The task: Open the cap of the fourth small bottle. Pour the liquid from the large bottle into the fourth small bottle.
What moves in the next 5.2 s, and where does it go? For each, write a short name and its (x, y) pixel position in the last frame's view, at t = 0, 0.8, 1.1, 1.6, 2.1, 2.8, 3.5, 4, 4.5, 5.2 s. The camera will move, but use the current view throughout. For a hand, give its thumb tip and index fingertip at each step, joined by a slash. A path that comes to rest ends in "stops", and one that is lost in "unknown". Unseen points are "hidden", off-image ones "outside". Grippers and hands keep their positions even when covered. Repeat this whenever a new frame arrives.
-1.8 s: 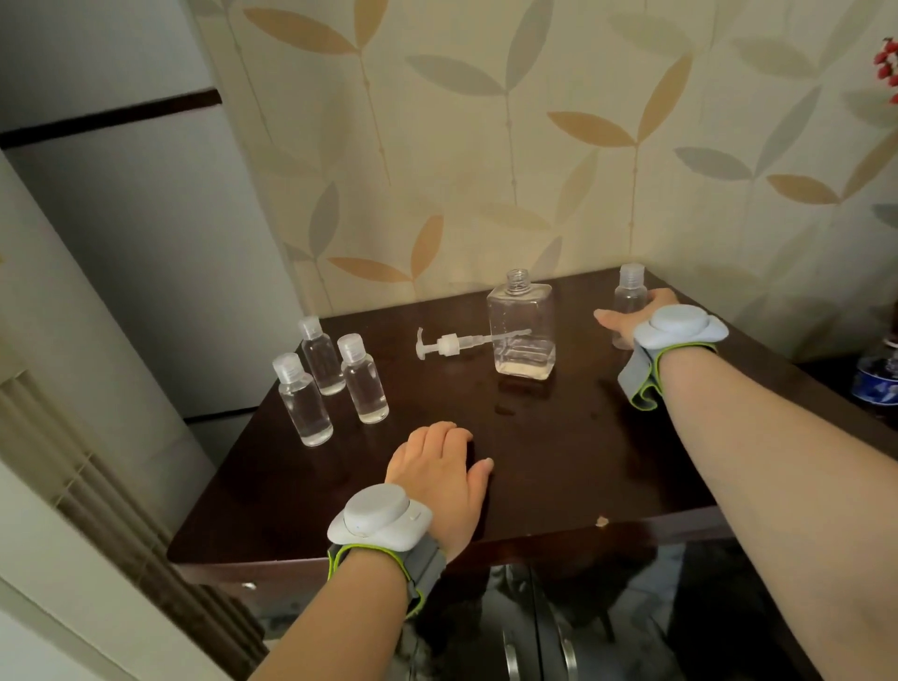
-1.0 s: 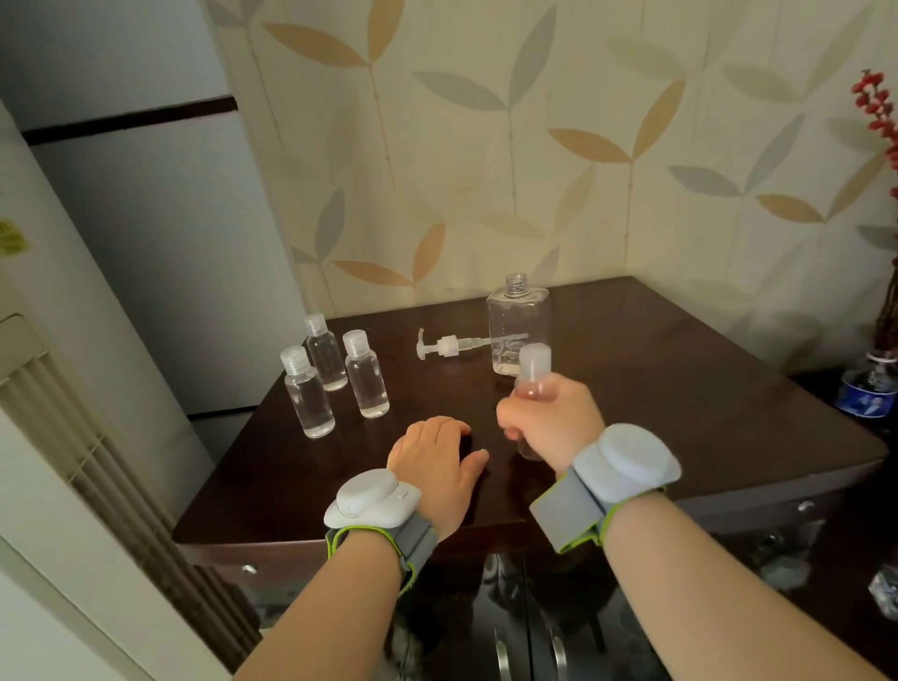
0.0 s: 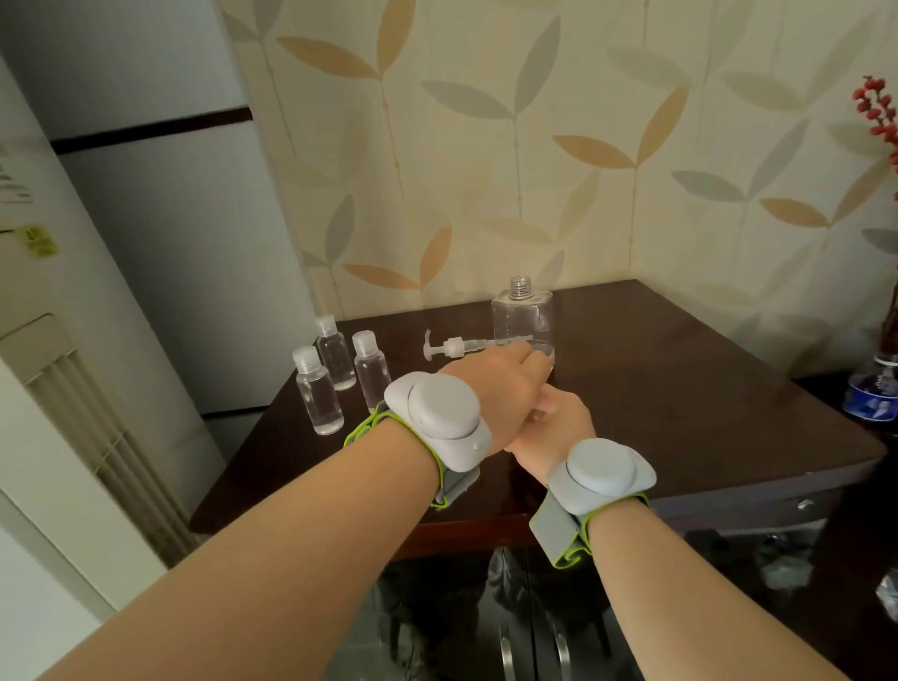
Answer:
small clear plastic bottle: (536, 413) (534, 411) (532, 409) (533, 411) (526, 409) (519, 408) (518, 409) (519, 407) (518, 404) (495, 359)
small translucent bottle cap: hidden hidden (524, 377) (521, 376) (518, 375) (422, 346) (409, 413) (405, 427) hidden hidden
left hand: (511, 389)/(537, 364) (526, 365)/(521, 357) (532, 413)/(564, 355) (535, 370)/(523, 347) (556, 368)/(495, 371) (439, 358)/(431, 340) (415, 414)/(409, 398) (404, 417)/(397, 404) (426, 392)/(420, 367) (524, 345)/(505, 358)
right hand: (507, 417)/(519, 428) (505, 424)/(495, 410) (507, 423)/(516, 428) (506, 420)/(515, 425) (500, 423)/(507, 416) (498, 422)/(499, 414) (497, 422)/(498, 415) (497, 424)/(498, 416) (493, 419)/(499, 412) (478, 405)/(484, 393)

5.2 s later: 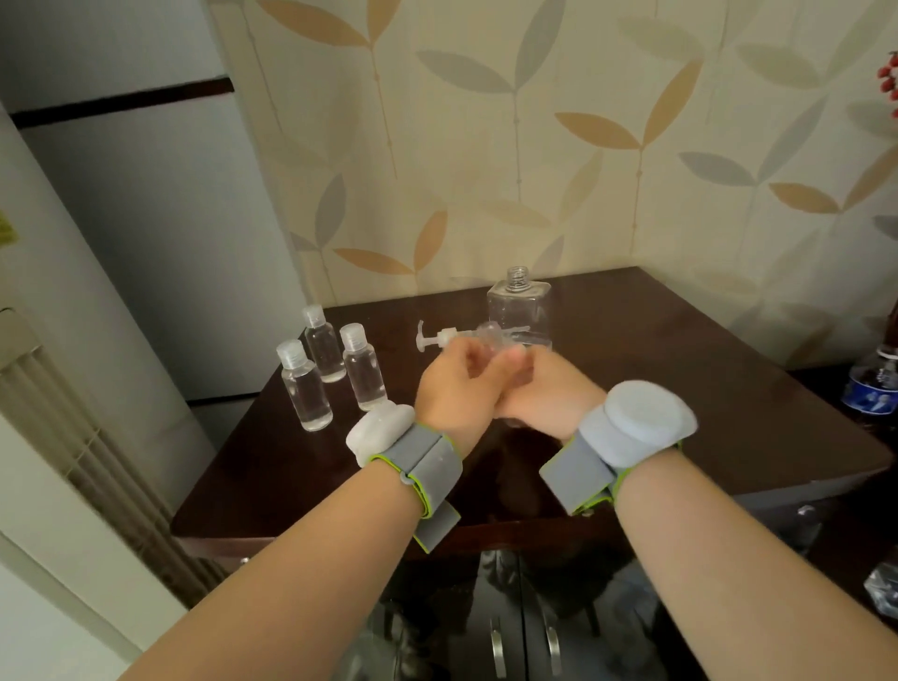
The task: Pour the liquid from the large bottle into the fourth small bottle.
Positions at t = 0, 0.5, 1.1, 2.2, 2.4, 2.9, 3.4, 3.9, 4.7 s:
small clear plastic bottle: (490, 358) (489, 311) (501, 347) (483, 353) (484, 354) stops
large clear rectangular bottle: (521, 315) (521, 315) (510, 297) (534, 297) stops
left hand: (521, 345)/(501, 358) (510, 293)/(483, 302) (527, 316)/(493, 326) (510, 330)/(494, 316) (512, 330)/(497, 317) (516, 331)/(500, 320) stops
right hand: (472, 407)/(478, 392) (508, 323)/(561, 284) (503, 321)/(506, 283) (542, 310)/(517, 276) (544, 312)/(515, 278) (544, 312)/(515, 280) (535, 315)/(512, 285) (531, 305)/(512, 286) (534, 308)/(511, 285)

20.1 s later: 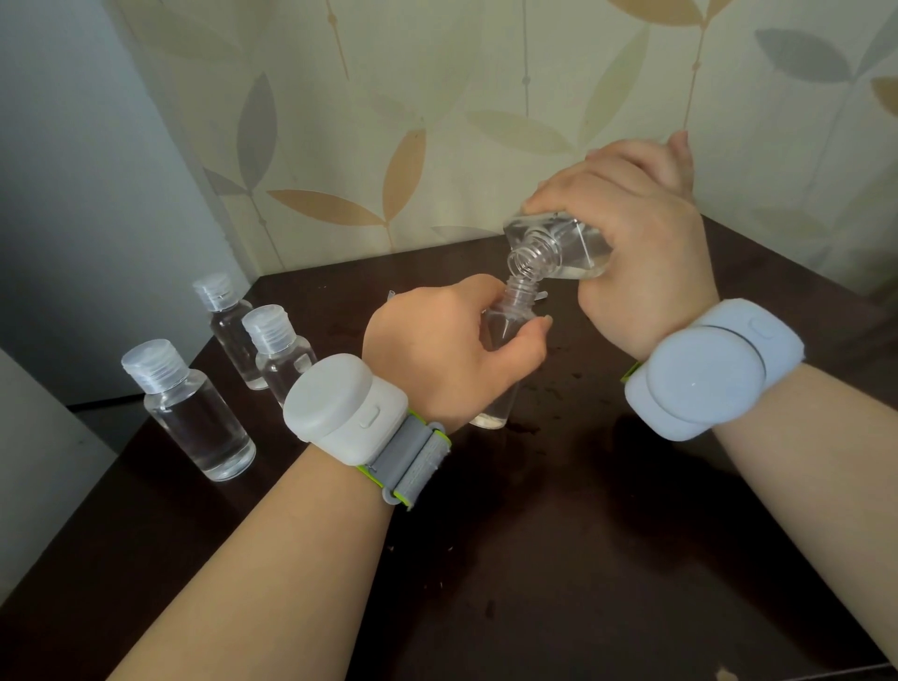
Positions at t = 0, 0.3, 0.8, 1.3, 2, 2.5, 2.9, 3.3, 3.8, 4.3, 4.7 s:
small clear plastic bottle: (504, 354) (504, 353) (504, 354) (504, 354) (503, 354) (502, 353) (503, 353) (504, 354) (503, 354) (503, 355) (500, 335)
left hand: (553, 309)/(514, 309) (552, 310)/(512, 308) (554, 308)/(513, 307) (554, 306)/(512, 310) (552, 310)/(513, 312) (552, 310)/(513, 310) (555, 310)/(516, 303) (549, 308)/(514, 299) (551, 312)/(517, 304) (549, 314)/(513, 302) (554, 293)/(515, 281)
right hand: (580, 253)/(534, 224) (577, 251)/(536, 222) (573, 250)/(533, 221) (578, 252)/(533, 223) (578, 245)/(533, 227) (573, 243)/(530, 225) (578, 242)/(532, 224) (579, 238)/(529, 221) (587, 245)/(531, 222) (581, 242)/(531, 223) (594, 260)/(538, 200)

